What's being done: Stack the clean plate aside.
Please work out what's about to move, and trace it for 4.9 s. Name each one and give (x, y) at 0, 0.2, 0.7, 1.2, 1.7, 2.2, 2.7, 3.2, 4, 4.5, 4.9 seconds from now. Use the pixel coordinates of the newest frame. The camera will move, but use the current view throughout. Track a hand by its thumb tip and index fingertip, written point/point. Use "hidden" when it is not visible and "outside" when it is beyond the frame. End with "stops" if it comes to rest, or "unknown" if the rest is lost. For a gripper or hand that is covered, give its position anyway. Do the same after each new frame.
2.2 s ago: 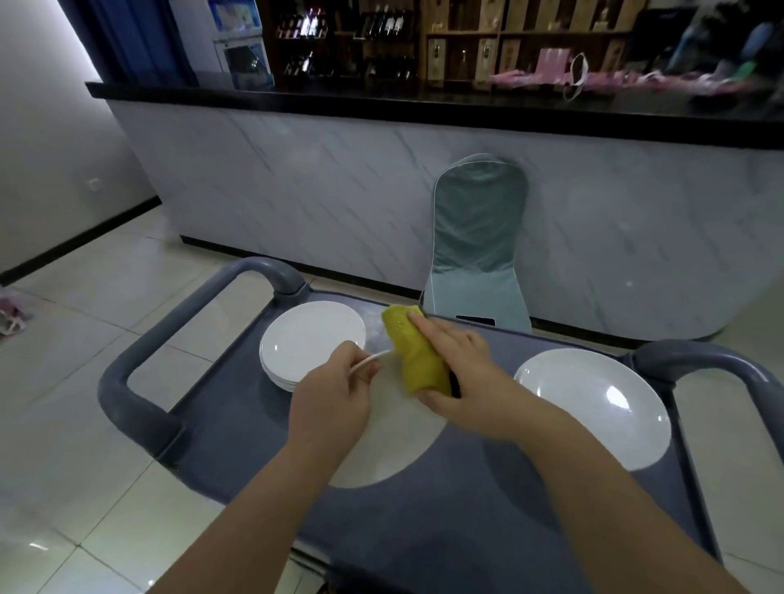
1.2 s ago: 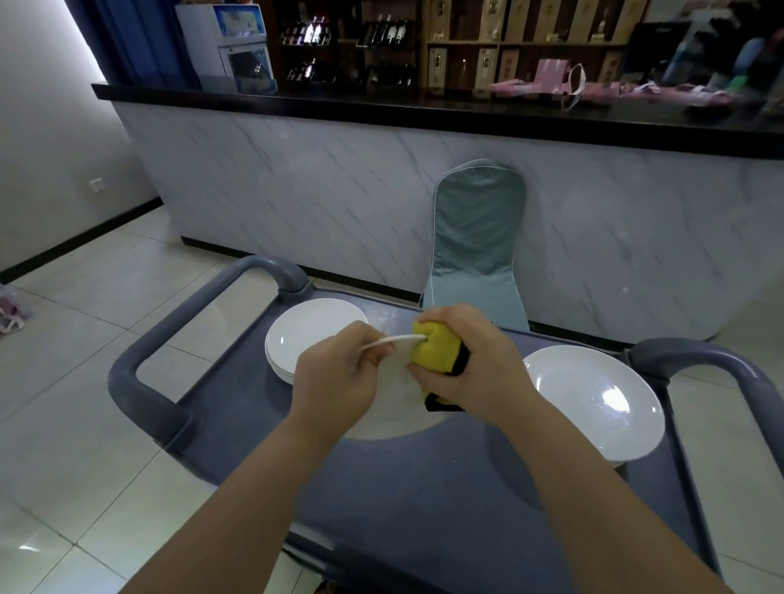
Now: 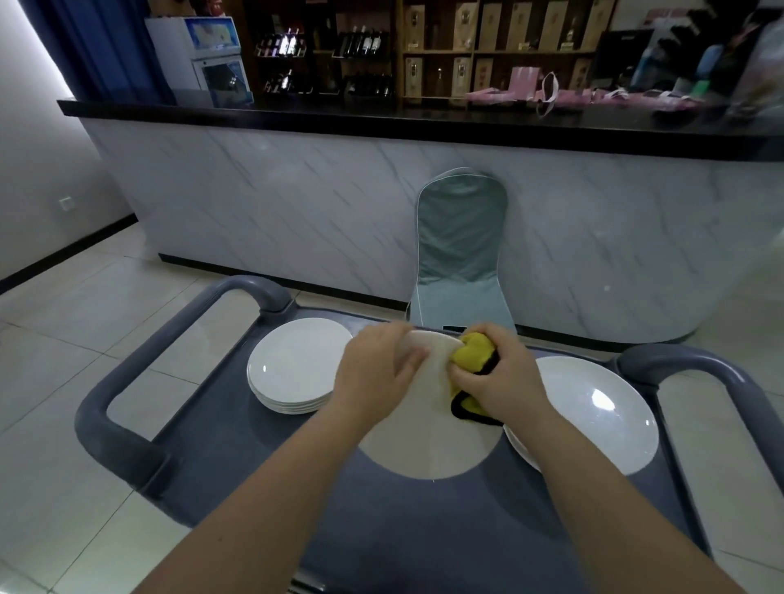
yellow and black cloth: (473, 367) (464, 339) (440, 377) (475, 369) (489, 327) (431, 387) (453, 348) (485, 344) (539, 387) (447, 340) (414, 347)
white plate: (430, 405) (432, 377) (431, 409) (404, 380) (412, 332) (422, 371) (399, 387) (456, 400) (463, 396) (453, 438) (442, 435)
left hand: (416, 341)/(409, 338) (434, 317)/(431, 320) (411, 364)/(410, 363) (344, 340)/(353, 337) (350, 282)/(362, 287) (385, 352)/(403, 369) (359, 401)/(366, 380) (432, 418)/(427, 384) (428, 422)/(426, 382) (426, 456)/(422, 411) (406, 442)/(405, 400)
right hand: (448, 366)/(460, 342) (434, 344)/(445, 313) (424, 389)/(428, 352) (447, 361)/(469, 340) (455, 315)/(483, 290) (425, 373)/(428, 354) (425, 342)/(469, 310) (467, 340)/(493, 301) (522, 395)/(528, 352) (433, 343)/(434, 304) (403, 355)/(394, 316)

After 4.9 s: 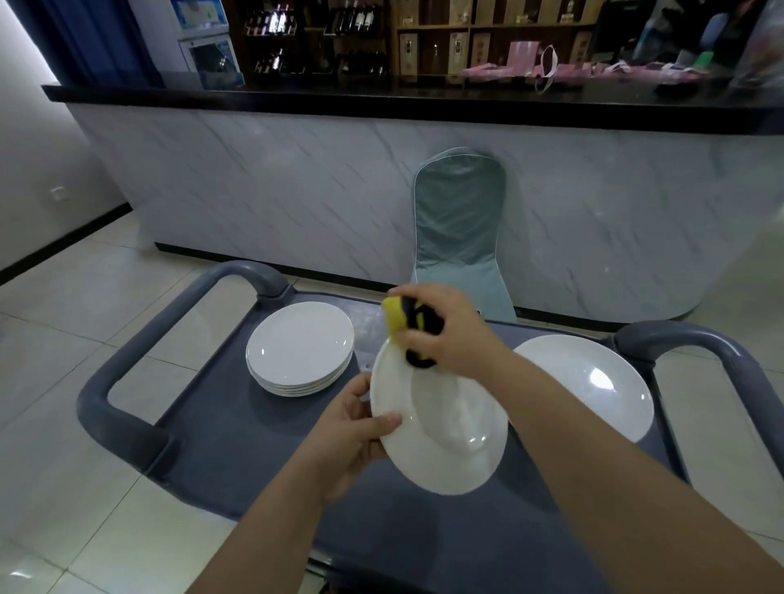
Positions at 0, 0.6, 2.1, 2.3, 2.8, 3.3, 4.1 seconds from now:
yellow and black cloth: (410, 326) (453, 397) (531, 393) (649, 431) (648, 480) (611, 473) (321, 361)
white plate: (439, 412) (405, 355) (506, 353) (545, 334) (581, 362) (568, 381) (530, 374)
left hand: (404, 419)/(403, 379) (391, 380)/(392, 361) (467, 362)/(470, 339) (515, 332)/(518, 307) (550, 395)/(589, 383) (527, 426)/(543, 426) (250, 363)/(239, 373)
right hand: (399, 334)/(390, 296) (440, 407)/(446, 360) (515, 406)/(529, 361) (621, 428)/(657, 394) (623, 471)/(671, 447) (590, 466)/(633, 436) (309, 370)/(320, 336)

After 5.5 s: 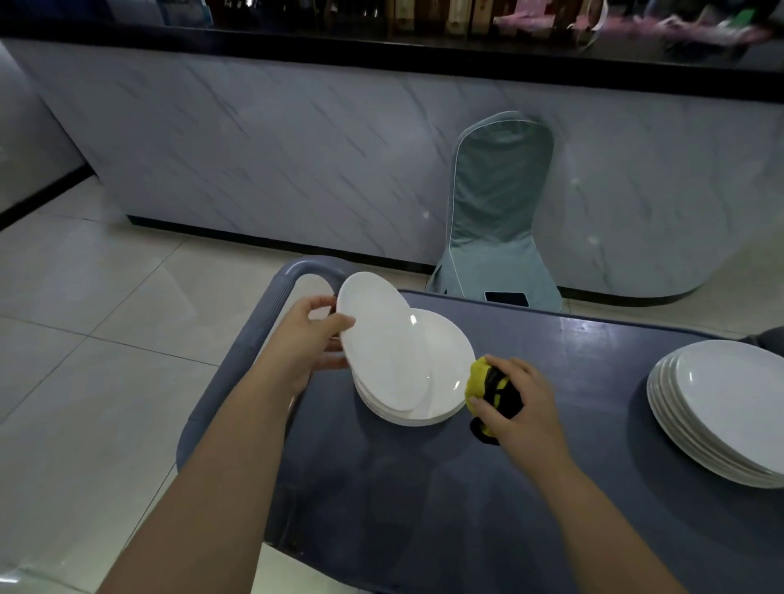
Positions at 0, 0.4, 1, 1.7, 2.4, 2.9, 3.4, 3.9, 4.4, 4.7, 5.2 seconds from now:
yellow and black cloth: (490, 396) (402, 416) (449, 413) (555, 381) (493, 414) (573, 360) (579, 382) (670, 381) (742, 390) outside outside
white plate: (383, 342) (409, 387) (440, 382) (513, 412) (512, 387) (489, 424) (520, 417) (591, 419) (651, 423) (667, 392) (692, 420)
left hand: (350, 320)/(340, 302) (391, 443)/(382, 388) (407, 434)/(411, 377) (473, 461)/(492, 391) (470, 437)/(486, 370) (479, 351)/(474, 370) (540, 361)/(523, 368) (615, 361)/(606, 369) (694, 361)/(656, 352) (680, 314)/(679, 321) (779, 355)/(732, 344)
right hand: (470, 402)/(483, 361) (384, 434)/(385, 383) (439, 442)/(438, 387) (536, 392)/(561, 351) (477, 440)/(489, 387) (549, 378)/(579, 313) (550, 398)/(561, 338) (634, 403)/(641, 338) (706, 407)/(723, 350) (755, 375)/outside (776, 401)/outside

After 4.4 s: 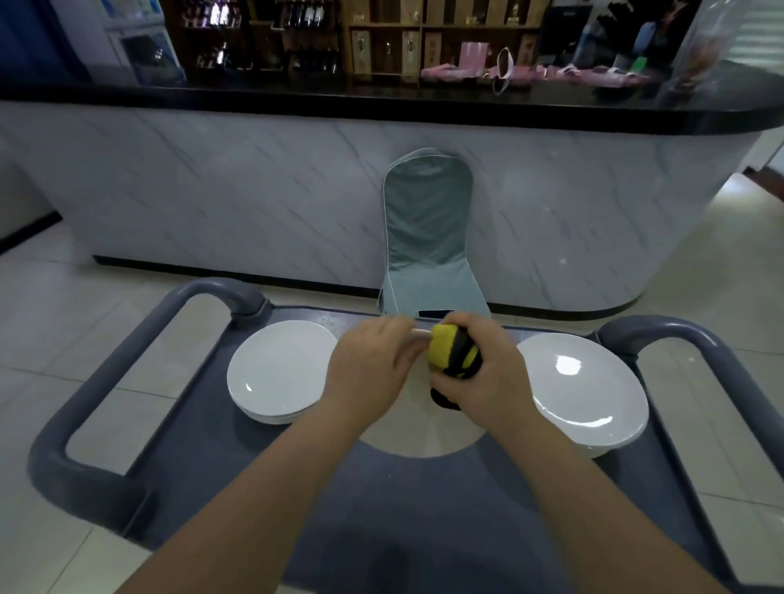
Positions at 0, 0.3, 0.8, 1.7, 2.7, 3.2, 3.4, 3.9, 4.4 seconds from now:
yellow and black cloth: (453, 355) (475, 324) (498, 345) (505, 329) (521, 365) (455, 426) (518, 409) (415, 394) (457, 379)
white plate: (423, 394) (428, 366) (454, 390) (457, 373) (443, 386) (437, 383) (416, 356) (396, 375) (408, 382)
left hand: (415, 333)/(409, 331) (396, 296)/(400, 303) (463, 323)/(450, 319) (434, 299)/(437, 300) (368, 370)/(377, 374) (397, 392)/(404, 386) (375, 387)/(382, 370) (336, 398)/(348, 384) (348, 398)/(359, 387)
right hand: (429, 371)/(440, 324) (445, 339)/(462, 289) (471, 360)/(486, 315) (476, 346)/(491, 292) (492, 369)/(517, 328) (454, 427)/(439, 405) (484, 422)/(502, 371) (408, 427)/(404, 371) (447, 404)/(454, 356)

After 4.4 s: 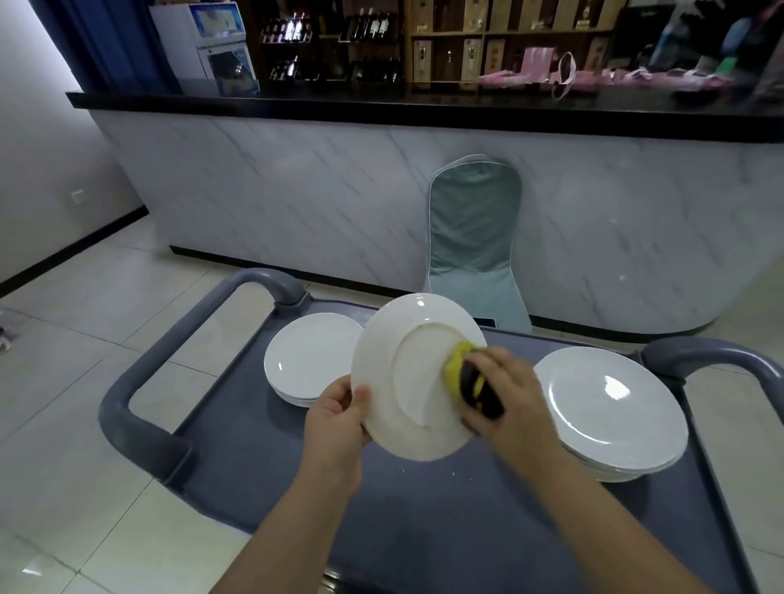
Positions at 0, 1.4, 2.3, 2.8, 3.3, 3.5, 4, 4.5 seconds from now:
yellow and black cloth: (470, 378) (480, 331) (514, 387) (460, 422) (528, 376) (520, 393) (711, 449) (747, 485)
white plate: (420, 376) (433, 397) (432, 364) (432, 389) (472, 367) (507, 375) (590, 342) (621, 366)
left hand: (362, 384)/(374, 376) (372, 397)/(383, 382) (389, 380)/(399, 373) (382, 391)/(391, 380) (427, 371)/(434, 364) (464, 360)/(464, 358) (589, 290)/(591, 288) (624, 384)/(648, 384)
right hand: (458, 402)/(468, 356) (457, 332)/(466, 307) (493, 398)/(500, 356) (452, 443)/(446, 392) (510, 393)/(525, 348) (503, 414)/(515, 359) (681, 455)/(711, 415) (714, 478)/(752, 447)

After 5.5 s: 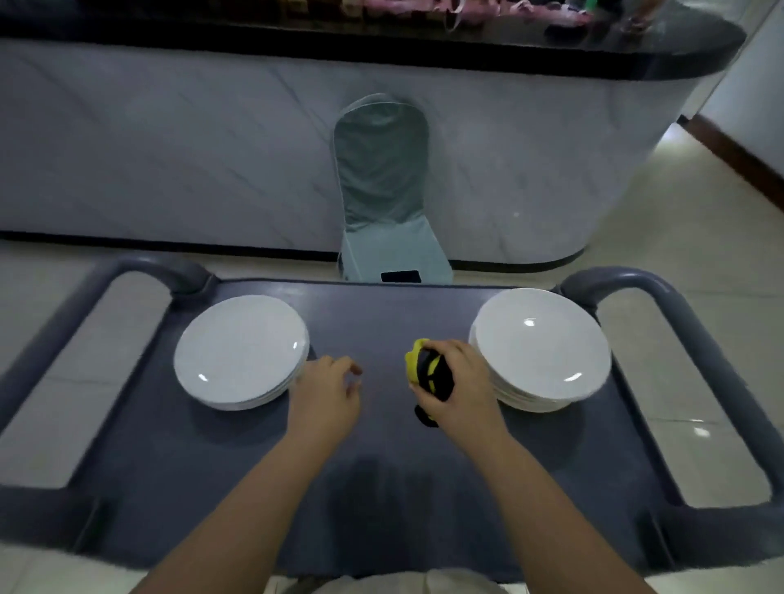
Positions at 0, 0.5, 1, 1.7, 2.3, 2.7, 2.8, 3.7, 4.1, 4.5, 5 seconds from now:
yellow and black cloth: (428, 375) (287, 387) (283, 384) (286, 380) (266, 369) (160, 383) (191, 382) (211, 369) (253, 326) (384, 371) (309, 355)
white plate: (241, 349) (241, 349) (245, 352) (191, 354) (160, 352) (199, 370) (209, 362) (248, 364) (275, 374) (270, 377) (282, 411)
left hand: (356, 379)/(357, 370) (201, 375)/(204, 407) (198, 383)/(198, 406) (139, 366)/(142, 336) (111, 402)/(106, 347) (162, 427)/(159, 367) (161, 422)/(157, 361) (197, 423)/(213, 347) (217, 434)/(240, 353) (209, 366)/(211, 336) (278, 355)/(273, 362)
right hand: (413, 388)/(422, 347) (272, 400)/(277, 361) (269, 395)/(277, 359) (270, 388)/(278, 352) (247, 381)/(264, 335) (138, 410)/(154, 354) (189, 412)/(190, 359) (214, 398)/(208, 343) (245, 351)/(255, 299) (375, 383)/(384, 343) (292, 391)/(293, 327)

